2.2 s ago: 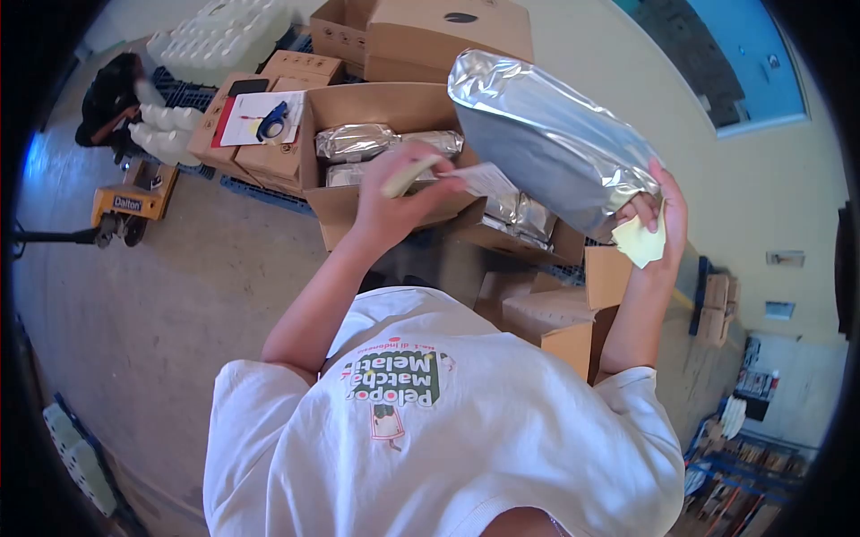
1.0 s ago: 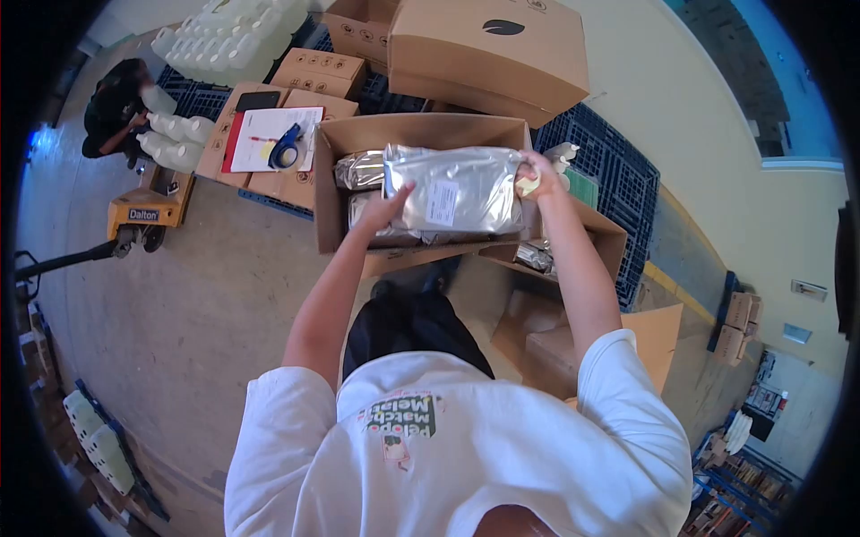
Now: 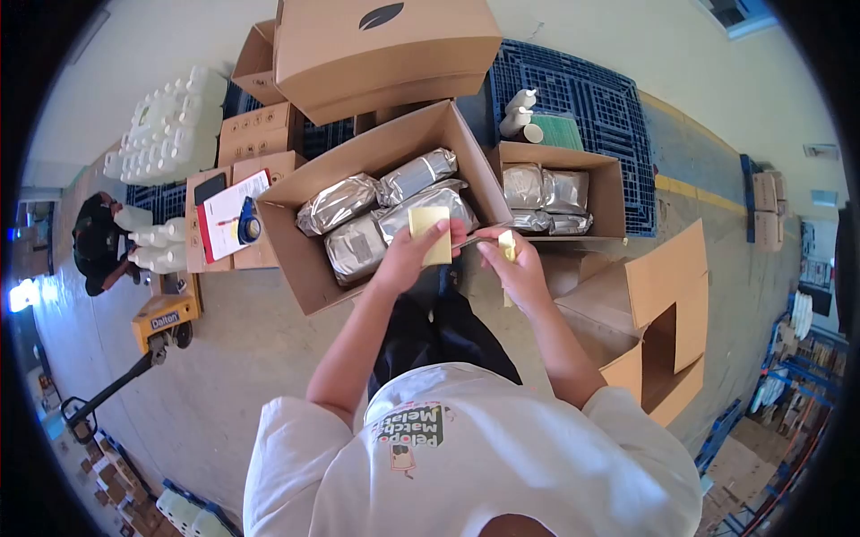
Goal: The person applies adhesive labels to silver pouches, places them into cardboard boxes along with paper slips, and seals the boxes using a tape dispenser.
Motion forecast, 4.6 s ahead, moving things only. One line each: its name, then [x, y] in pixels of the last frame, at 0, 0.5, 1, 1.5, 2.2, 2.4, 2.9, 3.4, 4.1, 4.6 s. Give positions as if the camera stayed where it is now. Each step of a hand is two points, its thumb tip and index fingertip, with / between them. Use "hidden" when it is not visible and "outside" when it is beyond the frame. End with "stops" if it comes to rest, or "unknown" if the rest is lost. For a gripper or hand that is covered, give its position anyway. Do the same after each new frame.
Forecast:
stack of yellow-backed labels: [430, 234] [448, 353] [588, 417] [675, 393] [680, 378] [676, 377] [666, 390] [660, 366] [633, 344] [563, 368]
bunch of yellow backing papers: [508, 247] [520, 354] [606, 451] [686, 417] [688, 389] [679, 388] [670, 403] [677, 388] [668, 355] [612, 306]
left hand: [444, 220]/[457, 224] [463, 356]/[473, 351] [601, 413]/[607, 402] [670, 395]/[672, 383] [682, 377]/[679, 373] [678, 380]/[676, 376] [666, 401]/[662, 394] [664, 383]/[661, 377] [646, 349]/[639, 344] [575, 358]/[565, 355]
right hand: [486, 247]/[482, 236] [482, 347]/[492, 339] [604, 432]/[631, 420] [688, 409]/[692, 407] [687, 384]/[688, 382] [677, 386]/[679, 384] [664, 406]/[667, 405] [671, 385]/[673, 382] [676, 340]/[675, 340] [598, 285]/[606, 274]

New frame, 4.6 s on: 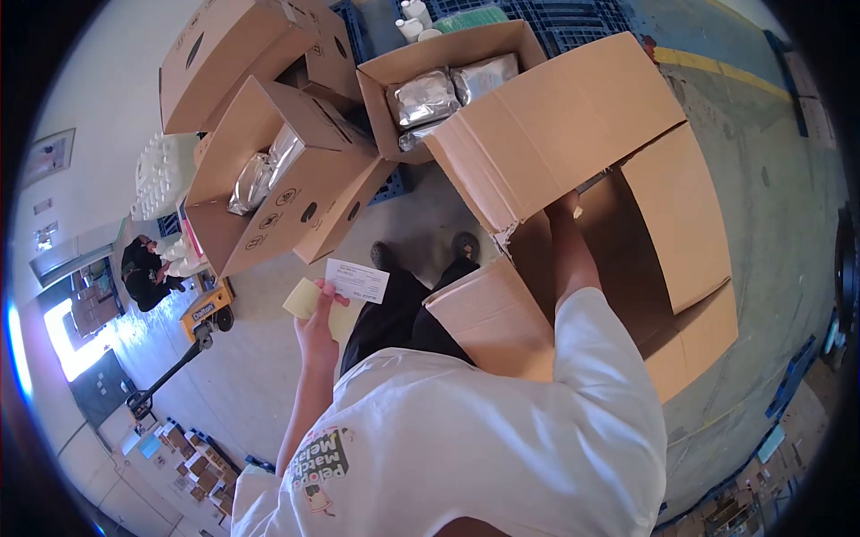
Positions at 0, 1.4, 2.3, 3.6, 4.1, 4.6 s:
silver foil pouch: hidden [343, 328] [205, 223] [267, 215] [255, 210] [255, 210]
white printed adhesive label: hidden [234, 361] [209, 226] hidden hidden hidden
stack of yellow-backed labels: [305, 299] [235, 266] [186, 246] hidden [223, 219] [206, 221]
bunch of yellow backing papers: [576, 211] hidden hidden hidden [209, 206] [180, 201]
left hand: [328, 288]/[328, 283] [234, 369]/[205, 318] [169, 245]/[175, 242] [265, 236]/[256, 224] [203, 215]/[213, 212] [184, 210]/[189, 206]
right hand: [545, 185]/[554, 167] [266, 383]/[183, 333] [225, 178]/[224, 175] [277, 208]/[258, 203] [192, 201]/[203, 198] [167, 198]/[168, 181]

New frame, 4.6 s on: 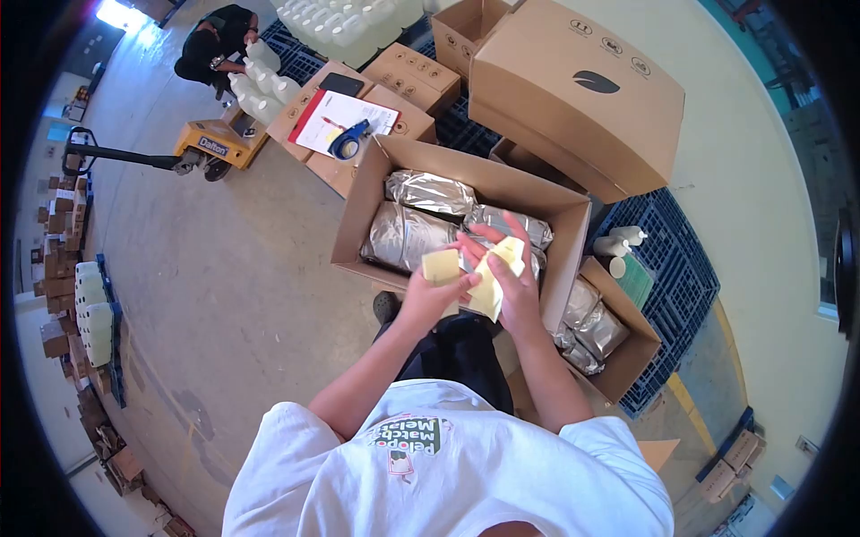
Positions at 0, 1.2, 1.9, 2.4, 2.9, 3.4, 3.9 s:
stack of yellow-backed labels: [441, 266] [299, 166] [312, 156] [321, 151] [314, 136] stops
bunch of yellow backing papers: [496, 275] [302, 149] [337, 139] stops
blue tape dispenser: [348, 141] [348, 141] [354, 141] [359, 134] [373, 109] [370, 225] [582, 276]
left hand: [476, 274]/[467, 254] [295, 155]/[297, 159] [331, 145]/[325, 136] [317, 145]/[313, 141] [305, 135]/[296, 123] [359, 248]/[355, 211] [425, 276]/[403, 232]
right hand: [497, 254]/[503, 217] [307, 133]/[320, 131] [350, 136]/[357, 147] [364, 127]/[362, 136] [375, 106]/[367, 110] [380, 244]/[373, 246] [574, 271]/[573, 256]

